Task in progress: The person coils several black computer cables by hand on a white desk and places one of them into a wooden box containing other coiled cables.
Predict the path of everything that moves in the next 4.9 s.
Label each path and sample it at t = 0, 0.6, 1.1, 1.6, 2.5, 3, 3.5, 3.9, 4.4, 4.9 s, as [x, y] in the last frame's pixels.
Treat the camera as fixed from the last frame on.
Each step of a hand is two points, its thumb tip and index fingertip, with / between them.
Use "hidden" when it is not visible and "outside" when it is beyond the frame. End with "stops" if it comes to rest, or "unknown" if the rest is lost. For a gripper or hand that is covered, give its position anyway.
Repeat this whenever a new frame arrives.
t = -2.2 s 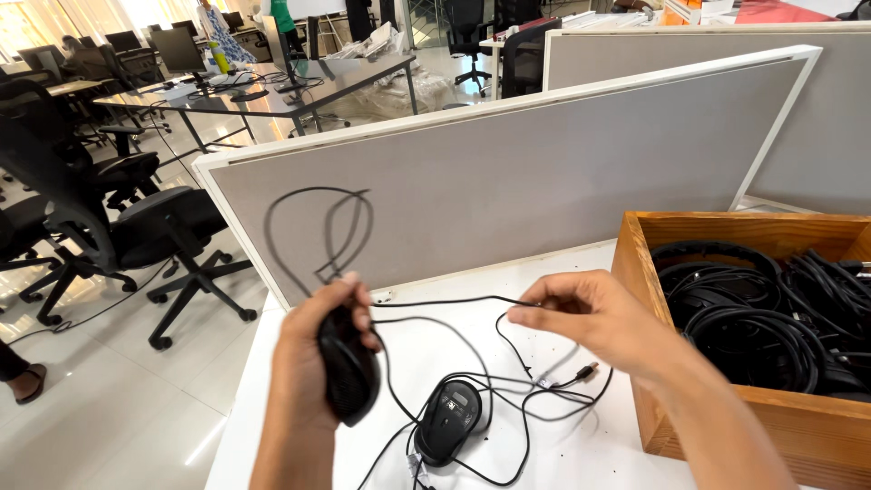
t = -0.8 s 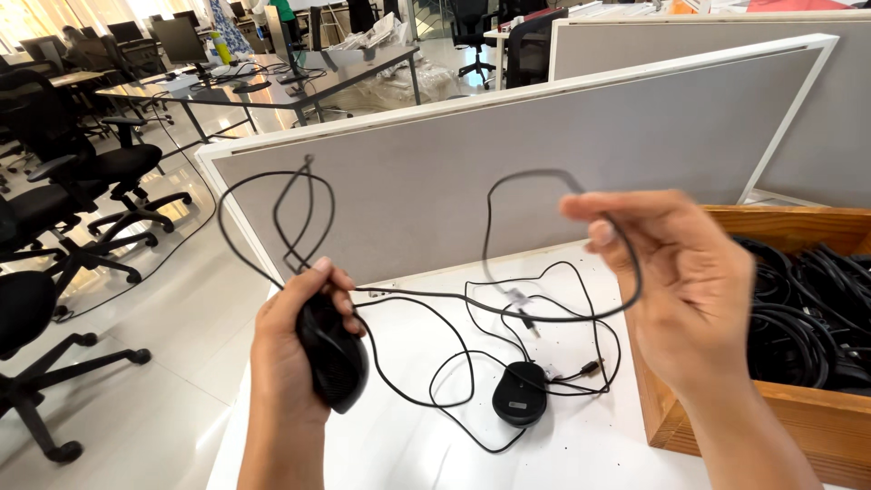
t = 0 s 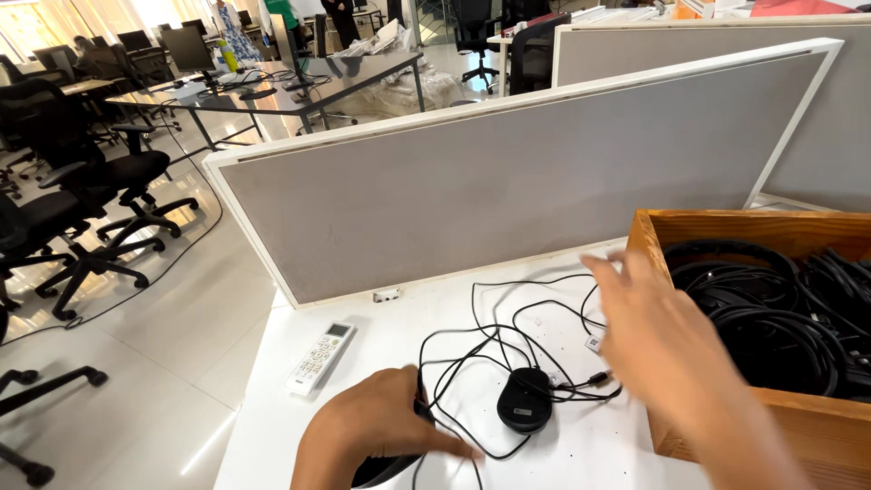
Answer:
black wired mouse, glossy top: [392, 442] [438, 408] [449, 376] [464, 326] [475, 348] [466, 390] [453, 388] [462, 398] [447, 364] [419, 334]
left hand: [469, 461]/[408, 414] [485, 392]/[504, 358] [455, 315]/[508, 354] [435, 273]/[489, 266] [477, 342]/[490, 302] [472, 362]/[493, 378] [440, 342]/[498, 353] [460, 355]/[507, 370] [440, 350]/[479, 324] [406, 315]/[420, 291]
right hand: [609, 335]/[595, 257] [489, 343]/[478, 339] [510, 301]/[520, 289] [497, 339]/[472, 303] [493, 368]/[501, 387] [490, 342]/[503, 359] [509, 340]/[503, 338] [513, 344]/[517, 328] [486, 362]/[486, 351] [474, 395]/[475, 380]

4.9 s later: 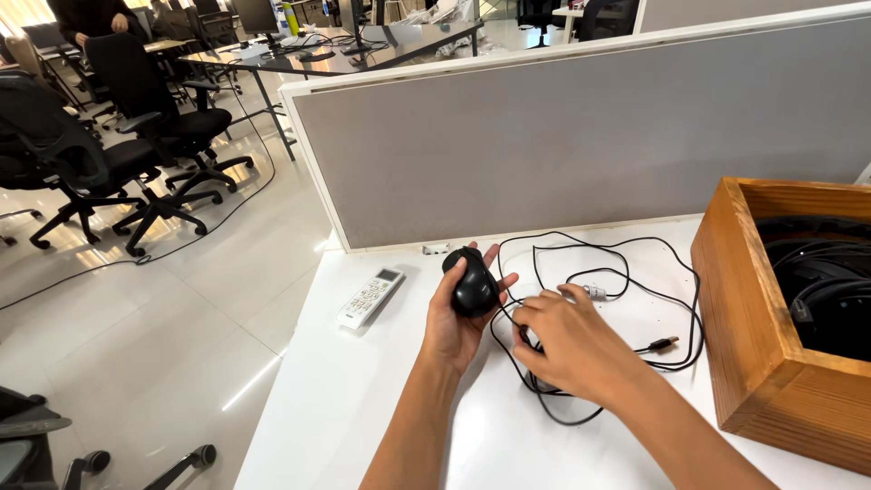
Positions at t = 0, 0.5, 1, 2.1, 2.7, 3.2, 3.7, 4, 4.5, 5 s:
black wired mouse, glossy top: [471, 282] [468, 282] [467, 283] [505, 306] [507, 283] [532, 321] [503, 308] [458, 279] [446, 275] [505, 297]
left hand: [461, 260]/[474, 243] [471, 263]/[460, 245] [479, 271]/[454, 247] [494, 290]/[545, 271] [541, 299]/[506, 248] [523, 307]/[574, 318] [473, 302]/[553, 283] [467, 296]/[476, 233] [441, 260]/[446, 234] [510, 271]/[532, 295]
right hand: [522, 346]/[523, 333] [545, 358]/[519, 321] [612, 384]/[607, 380] [548, 298]/[533, 316] [529, 374]/[510, 381] [572, 269]/[565, 292] [569, 271]/[553, 262] [542, 330]/[524, 321] [514, 339]/[527, 347] [517, 309]/[538, 322]

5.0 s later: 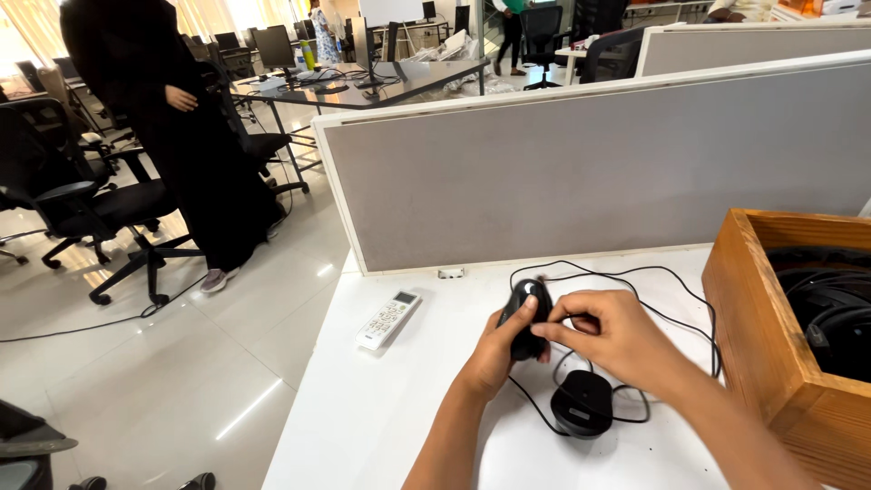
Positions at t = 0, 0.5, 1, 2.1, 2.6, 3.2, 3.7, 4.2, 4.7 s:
black wired mouse, glossy top: [527, 320] [546, 342] [511, 307] [540, 341] [517, 315] [513, 327] [529, 321] [536, 292] [562, 334]
left hand: [532, 294]/[552, 320] [542, 326]/[569, 353] [509, 297]/[522, 266] [530, 327]/[586, 330] [510, 308]/[552, 277] [519, 299]/[532, 308] [525, 278]/[547, 301] [539, 271]/[551, 266] [572, 339]/[575, 325]
right hand: [540, 332]/[560, 346] [566, 314]/[577, 305] [565, 336]/[551, 341] [583, 291]/[587, 304] [562, 325]/[547, 332] [694, 389]/[647, 286] [590, 291]/[563, 303] [542, 383]/[536, 377] [582, 348]/[588, 347]

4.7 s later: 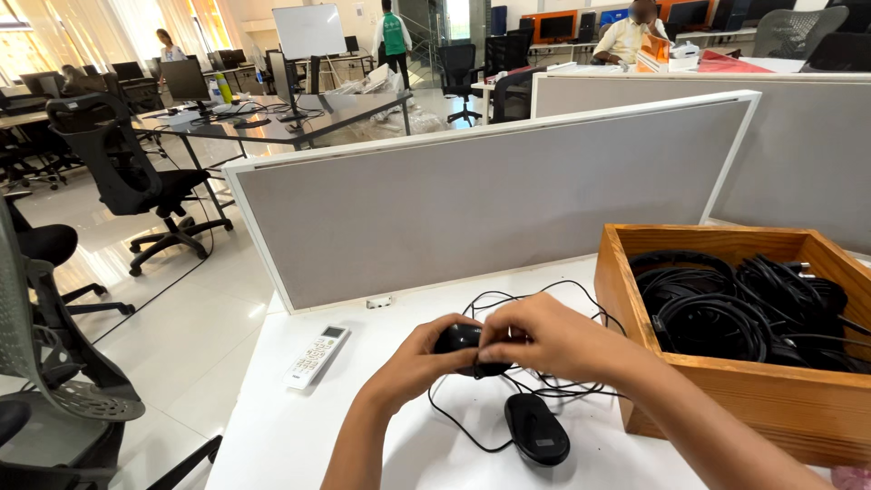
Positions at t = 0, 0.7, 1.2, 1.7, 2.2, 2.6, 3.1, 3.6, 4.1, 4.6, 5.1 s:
black wired mouse, glossy top: [471, 348] [485, 355] [444, 305] [453, 328] [501, 352] [495, 339] [452, 299] [449, 315] [502, 348] [481, 325] [449, 322]
left hand: [479, 352]/[484, 339] [480, 342]/[483, 334] [442, 292]/[438, 296] [469, 330]/[453, 309] [483, 337]/[503, 320] [481, 325]/[488, 313] [433, 289]/[436, 285] [459, 313]/[440, 293] [483, 321]/[507, 322] [467, 311]/[473, 287] [441, 311]/[440, 296]
right hand: [485, 359]/[492, 357] [506, 315]/[496, 326] [474, 407]/[466, 392] [514, 379]/[498, 372] [513, 328]/[503, 318] [513, 318]/[508, 311] [493, 381]/[494, 369] [509, 375]/[505, 370] [507, 311]/[506, 306] [526, 337]/[506, 325] [483, 396]/[486, 382]

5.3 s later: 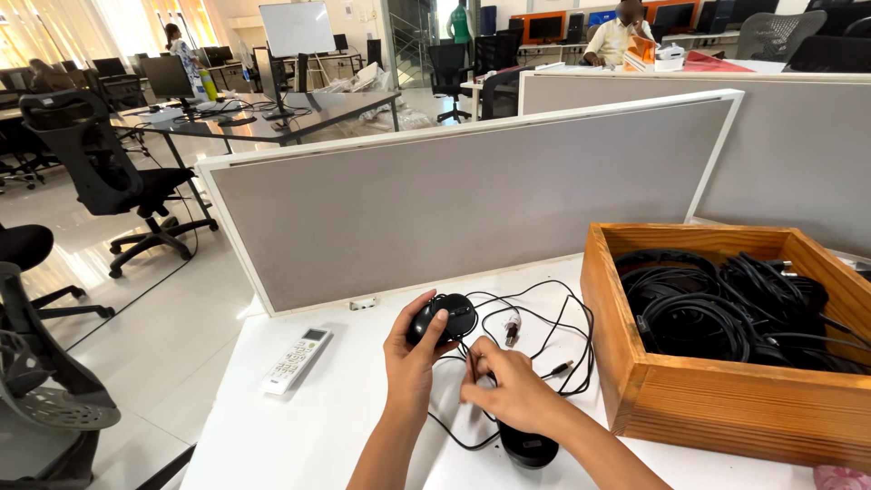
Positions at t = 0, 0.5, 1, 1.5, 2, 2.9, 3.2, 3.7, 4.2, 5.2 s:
black wired mouse, glossy top: [442, 321] [444, 340] [463, 357] [471, 381] [447, 325] [428, 342] [456, 368] [459, 361] [433, 348] [465, 372]
left hand: [442, 314]/[437, 294] [467, 341]/[462, 321] [478, 361]/[472, 333] [462, 369]/[479, 346] [411, 320]/[435, 297] [450, 358]/[438, 321] [451, 360]/[463, 341] [465, 369]/[461, 338] [455, 356]/[441, 321] [460, 370]/[459, 329]
right hand: [467, 391]/[473, 376] [475, 374]/[472, 362] [483, 348]/[481, 334] [498, 331]/[510, 334] [481, 359]/[475, 349] [460, 397]/[444, 381] [471, 359]/[480, 351] [481, 342]/[490, 342] [469, 385]/[459, 380] [485, 348]/[473, 339]

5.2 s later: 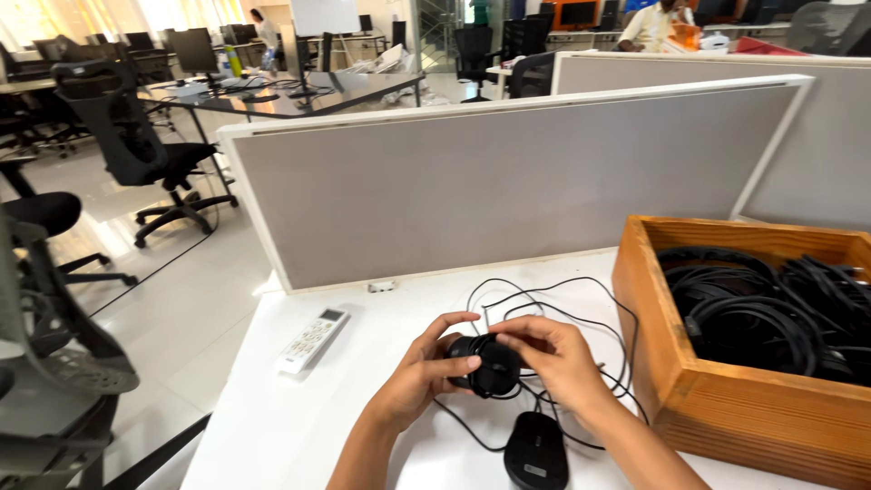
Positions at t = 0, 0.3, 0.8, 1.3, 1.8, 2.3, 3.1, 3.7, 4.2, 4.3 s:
black wired mouse, glossy top: [483, 365] [459, 348] [445, 331] [418, 331] [451, 361] [453, 362] [399, 306] [458, 352] [456, 337] [455, 331]
left hand: [479, 362]/[479, 318] [447, 345]/[456, 302] [437, 331]/[439, 302] [438, 347]/[428, 308] [435, 318]/[458, 328] [440, 338]/[449, 319] [388, 297]/[388, 281] [440, 321]/[459, 319] [434, 323]/[444, 298] [427, 319]/[443, 296]
right hand: [506, 340]/[493, 330] [483, 322]/[469, 321] [467, 349]/[458, 358] [437, 377]/[438, 370] [452, 331]/[455, 327] [470, 328]/[459, 332] [416, 376]/[429, 362] [463, 331]/[469, 324] [473, 301]/[463, 312] [477, 297]/[465, 315]

